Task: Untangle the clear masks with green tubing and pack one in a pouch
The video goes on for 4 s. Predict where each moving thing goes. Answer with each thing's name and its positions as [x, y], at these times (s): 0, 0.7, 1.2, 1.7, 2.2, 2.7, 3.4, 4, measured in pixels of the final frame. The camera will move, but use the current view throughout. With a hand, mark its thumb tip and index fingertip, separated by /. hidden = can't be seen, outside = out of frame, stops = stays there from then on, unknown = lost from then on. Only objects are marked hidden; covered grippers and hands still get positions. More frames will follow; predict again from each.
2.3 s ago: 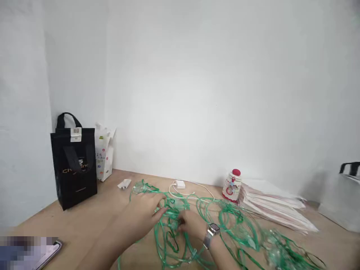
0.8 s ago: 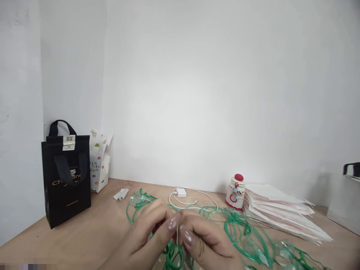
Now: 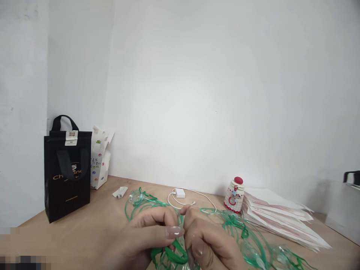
clear oxygen mask: [183, 256] [179, 243] [176, 248] [178, 253] [199, 235] [182, 230] [170, 202] [167, 202]
green oxygen tubing: hidden hidden hidden hidden [184, 266] [165, 261] [145, 257] [154, 256]
green elastic strap: [172, 253] [156, 226] [169, 239] [177, 243] [156, 240] [166, 244] [175, 236] [176, 236]
left hand: [179, 227]/[165, 242] [162, 202]/[155, 217] [170, 209]/[166, 226] [183, 228]/[167, 250] [145, 192]/[139, 211] [171, 209]/[168, 220] [166, 210]/[172, 203] [170, 196]/[171, 180]
right hand: [192, 241]/[194, 260] [190, 224]/[193, 249] [190, 229]/[196, 253] [187, 228]/[182, 251] [210, 209]/[213, 234] [187, 206]/[189, 227] [193, 197]/[178, 189] [178, 201]/[182, 212]

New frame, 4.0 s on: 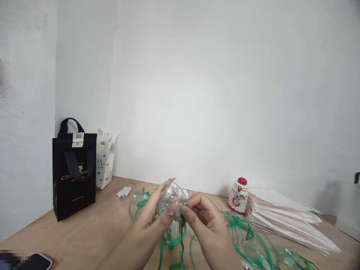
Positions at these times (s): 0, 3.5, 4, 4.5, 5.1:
clear oxygen mask: [172, 202] [153, 186] [161, 195] [160, 204] [159, 199]
green oxygen tubing: [161, 255] hidden [163, 246] [166, 243] [170, 240]
left hand: [175, 196]/[175, 181] [161, 183]/[159, 174] [164, 186]/[169, 184] [165, 213]/[170, 186] [166, 193]/[162, 175]

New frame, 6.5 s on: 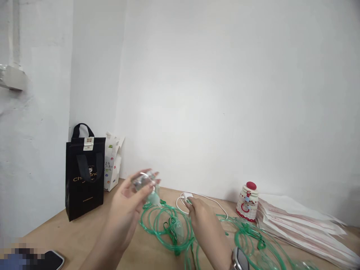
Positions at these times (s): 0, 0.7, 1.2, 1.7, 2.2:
clear oxygen mask: [146, 186] [174, 210] [178, 213] [177, 213] [180, 217]
green oxygen tubing: [190, 244] [189, 259] stops
left hand: [152, 181]/[147, 170] [180, 220]/[181, 197] [176, 222]/[181, 202] [174, 221]/[176, 191] [172, 227]/[179, 191]
right hand: [191, 208]/[185, 205] [188, 216]/[188, 204] [180, 219]/[189, 212] [180, 219]/[185, 215] [179, 222]/[187, 235]

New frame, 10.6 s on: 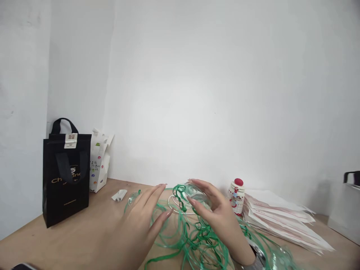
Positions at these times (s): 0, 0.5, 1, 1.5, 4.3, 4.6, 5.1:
clear oxygen mask with green strap: [192, 198] [198, 207] [191, 214] [215, 203] [198, 235] [206, 227] [200, 234]
green oxygen tubing: [172, 236] [172, 230] [179, 245] [179, 247] [179, 247] [179, 247] hidden
left hand: [166, 209]/[167, 187] [172, 211]/[180, 232] [184, 227]/[178, 241] [169, 217]/[167, 200] [186, 262]/outside [167, 241]/[155, 265] outside/[177, 258]
right hand: [192, 196]/[191, 181] [214, 188]/[198, 185] [193, 186]/[188, 198] [225, 178]/[215, 185] [195, 197]/[185, 210] [209, 186]/[197, 193] [203, 192]/[194, 205]

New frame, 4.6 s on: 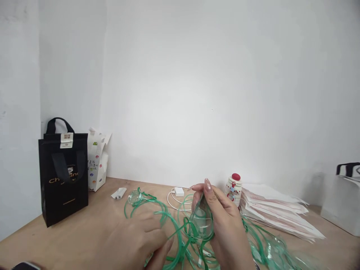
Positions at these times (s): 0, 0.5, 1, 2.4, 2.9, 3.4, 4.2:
clear oxygen mask with green strap: [201, 221] [195, 227] [196, 229] [190, 223] [200, 219] [193, 225] [195, 223]
left hand: [164, 235]/[153, 258] [192, 266]/[174, 250] [180, 230]/[173, 249] [185, 230]/[183, 239] unknown
right hand: [205, 181]/[193, 188] [198, 187]/[189, 200] [197, 187]/[188, 198] [196, 190]/[188, 198] [212, 187]/[206, 190] [203, 190]/[193, 198] [208, 186]/[198, 192]

